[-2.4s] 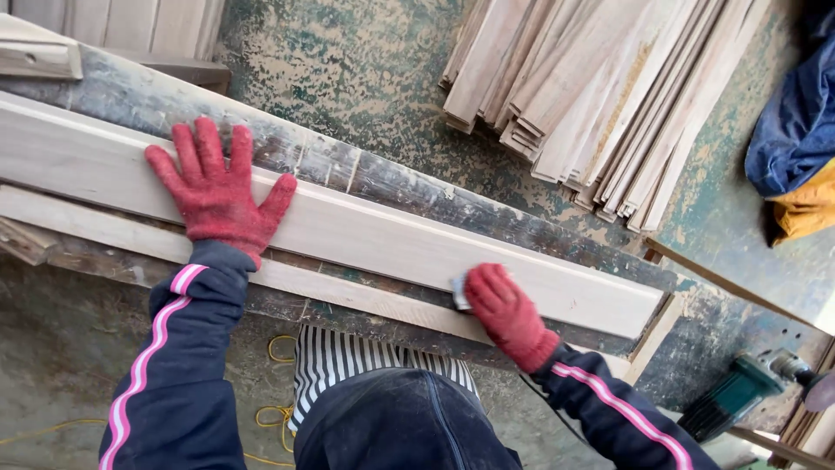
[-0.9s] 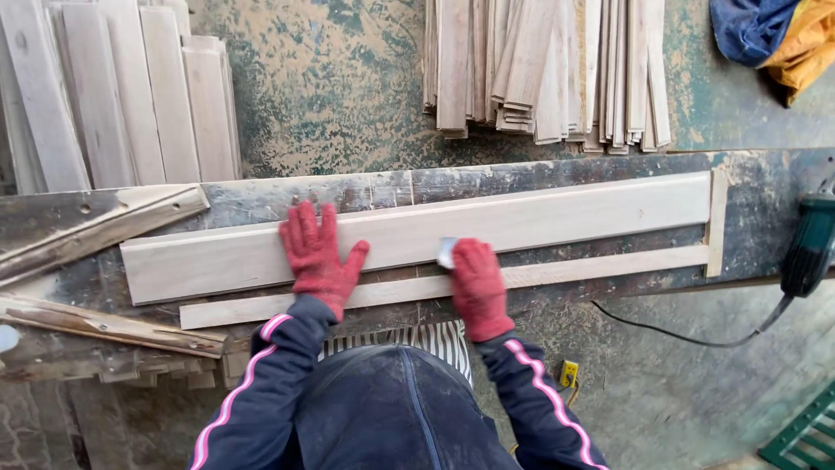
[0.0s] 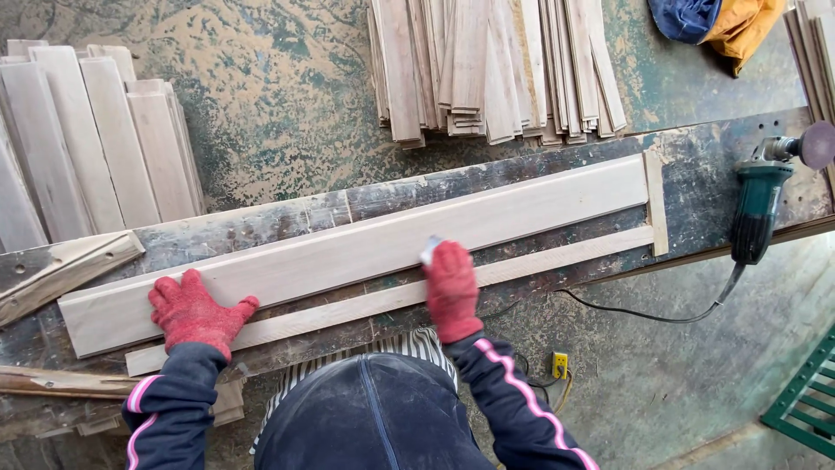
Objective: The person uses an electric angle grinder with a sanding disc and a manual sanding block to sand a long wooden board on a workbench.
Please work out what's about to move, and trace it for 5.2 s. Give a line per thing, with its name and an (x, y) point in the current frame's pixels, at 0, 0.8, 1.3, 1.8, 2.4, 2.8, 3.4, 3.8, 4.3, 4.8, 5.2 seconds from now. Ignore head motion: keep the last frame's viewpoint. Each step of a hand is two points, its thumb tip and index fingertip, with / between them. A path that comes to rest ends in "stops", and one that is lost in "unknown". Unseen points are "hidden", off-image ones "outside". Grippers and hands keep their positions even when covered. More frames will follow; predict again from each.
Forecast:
small grey sanding block: (433, 252) (578, 209) (547, 202) (485, 222) (451, 227) (602, 179) (468, 215) (237, 289) (328, 270) (263, 261) (80, 325)
left hand: (254, 299)/(193, 276) (258, 304)/(193, 270) (262, 308)/(197, 272) (258, 309)/(196, 273) (256, 305)/(191, 270) (254, 308)/(186, 274) (248, 303)/(171, 282) (236, 325)/(173, 284) (110, 359)/(92, 345) (76, 362)/(59, 350) (67, 365)/(50, 347)
right hand: (422, 264)/(427, 253) (568, 217)/(578, 207) (535, 210)/(544, 198) (469, 255)/(490, 216) (432, 268)/(454, 221) (568, 189)/(607, 178) (461, 256)/(466, 214) (235, 343)/(233, 290) (292, 295)/(326, 261) (242, 293)/(255, 261) (61, 372)/(69, 324)

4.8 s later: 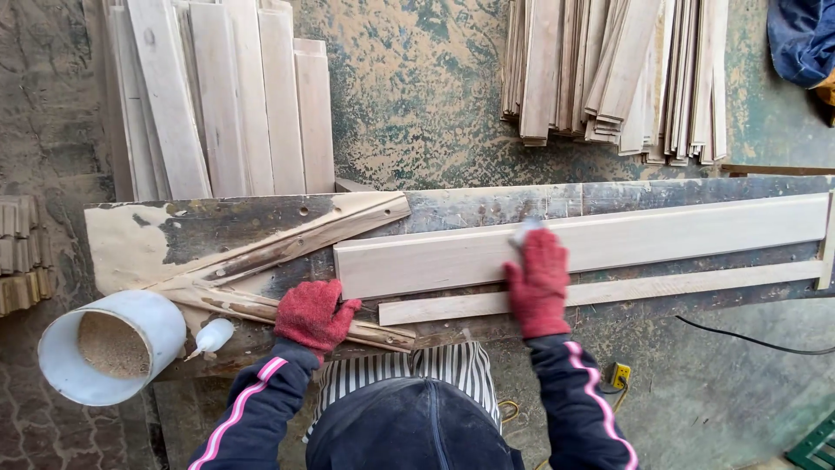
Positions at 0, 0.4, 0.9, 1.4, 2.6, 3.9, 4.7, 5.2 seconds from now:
small grey sanding block: (528, 235) (362, 268) (354, 255) (419, 246) (330, 259) (350, 259) (450, 239) (422, 259)
left hand: (357, 302)/(340, 288) (353, 304)/(339, 284) (345, 303)/(331, 283) (343, 303)/(317, 306) (339, 302)/(321, 287) (336, 301)/(324, 278) (350, 304)/(317, 268) (359, 296)/(336, 269)
right hand: (502, 261)/(513, 235) (342, 309)/(353, 266) (342, 289)/(348, 254) (396, 267)/(407, 239) (318, 299)/(322, 263) (328, 302)/(334, 271) (435, 265)/(448, 240) (413, 283)/(422, 257)

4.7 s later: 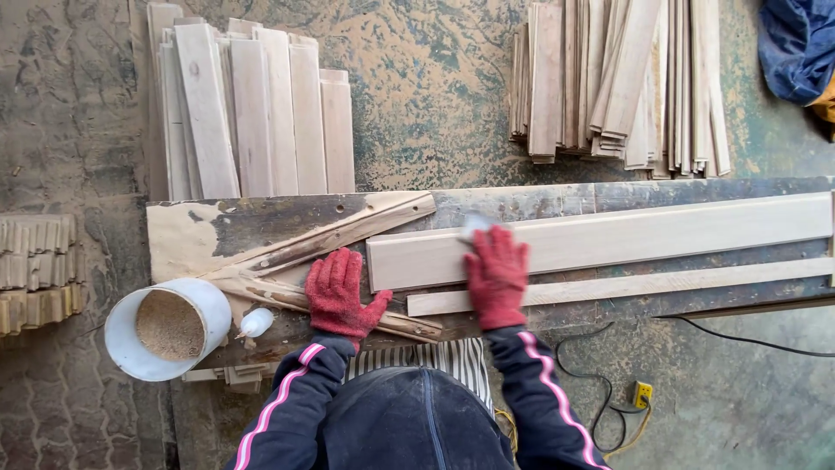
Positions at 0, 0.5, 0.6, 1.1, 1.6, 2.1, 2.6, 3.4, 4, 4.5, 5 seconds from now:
small grey sanding block: (478, 231) (452, 251) (539, 228) (609, 217) (542, 223) (537, 221) (477, 236) (567, 238) (540, 236) (557, 251) (564, 248)
right hand: (465, 256)/(475, 232) (444, 273)/(452, 249) (523, 246)/(534, 228) (597, 225)/(604, 229) (548, 239)/(546, 231) (539, 237)/(538, 230) (472, 247)/(475, 243) (550, 245)/(556, 253) (524, 246)/(527, 251) (541, 261)/(547, 264) (549, 256)/(553, 261)

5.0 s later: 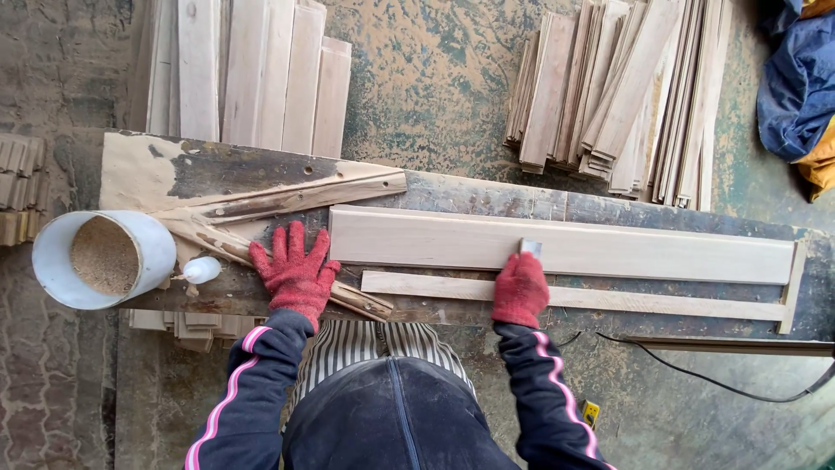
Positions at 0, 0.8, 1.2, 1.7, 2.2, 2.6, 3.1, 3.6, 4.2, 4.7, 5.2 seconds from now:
small grey sanding block: (531, 249) (381, 260) (538, 238) (598, 244) (416, 249) (339, 253) (331, 249) (345, 256) (315, 250) (394, 246) (408, 253)
right hand: (515, 255)/(519, 262) (385, 274)/(382, 263) (521, 250)/(521, 257) (581, 248)/(586, 262) (425, 258)/(418, 248) (355, 266)/(345, 250) (350, 256)/(338, 250) (361, 266)/(351, 258) (324, 262)/(324, 257) (390, 264)/(397, 254) (404, 272)/(410, 260)

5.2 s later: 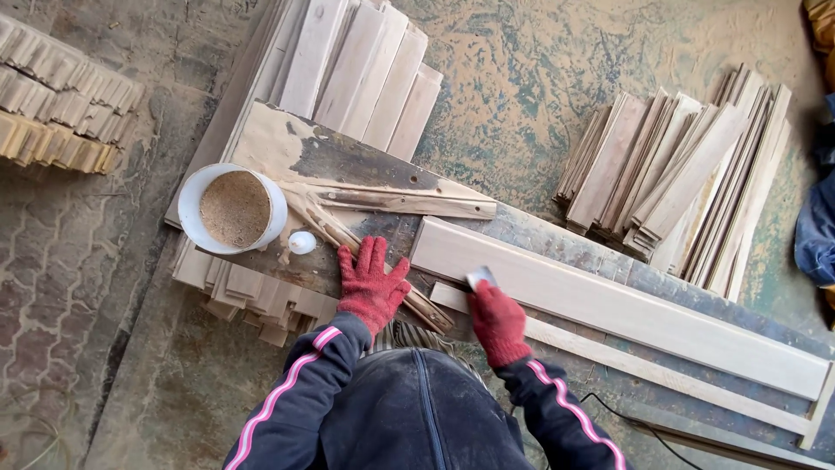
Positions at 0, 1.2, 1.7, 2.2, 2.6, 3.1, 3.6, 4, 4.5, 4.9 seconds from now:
small grey sanding block: (481, 279) (417, 243) (419, 223) (412, 252) (453, 267) (416, 229) (430, 262) (480, 279) (601, 299) (498, 249)
left hand: (406, 287)/(404, 265) (408, 287)/(406, 266) (409, 285)/(407, 264) (409, 286)/(404, 270) (410, 284)/(408, 262) (408, 289)/(409, 266) (411, 289)/(409, 266) (405, 286)/(411, 268) (414, 279)/(415, 260) (416, 273)/(409, 257)
right hand: (473, 296)/(481, 287) (431, 257)/(427, 250) (422, 239)/(427, 232) (407, 275)/(418, 264) (456, 271)/(461, 289) (406, 258)/(413, 229) (410, 290)/(425, 261) (459, 301)/(478, 276) (579, 303)/(605, 294) (481, 272)/(491, 244)

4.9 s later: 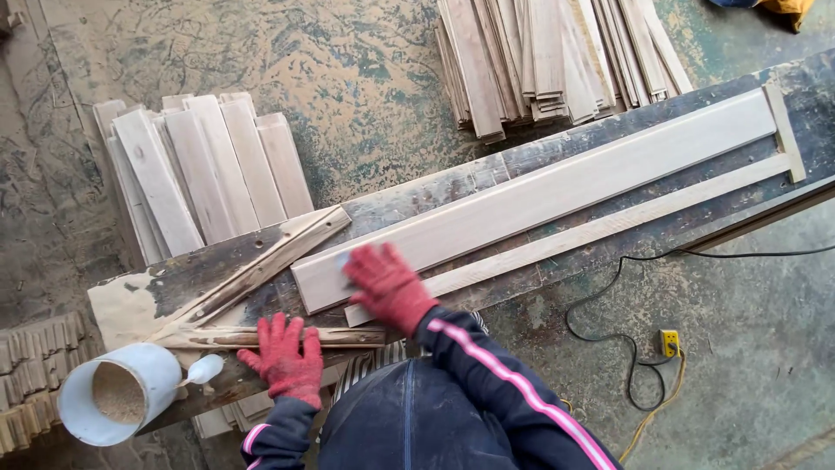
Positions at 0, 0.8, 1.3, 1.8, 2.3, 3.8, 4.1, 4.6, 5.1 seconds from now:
small grey sanding block: (352, 264) (553, 174) (527, 168) (531, 198) (538, 210) (502, 211) (483, 223) (480, 221) (475, 222)
long pale wooden board: (528, 201) (528, 201) (518, 186) (511, 211) (509, 217) (528, 210) stops
left hand: (315, 331)/(301, 321) (368, 270)/(287, 279) (374, 273)/(289, 283) (430, 235)/(404, 222) (441, 234)/(417, 209) (442, 229)/(424, 212) stops
right hand: (352, 295)/(344, 264) (533, 199)/(544, 173) (504, 202)/(517, 169) (515, 230)/(522, 200) (526, 236)/(530, 210) (489, 249)/(493, 214) (472, 260)/(473, 224) (471, 254)/(472, 220) (458, 261)/(460, 224)

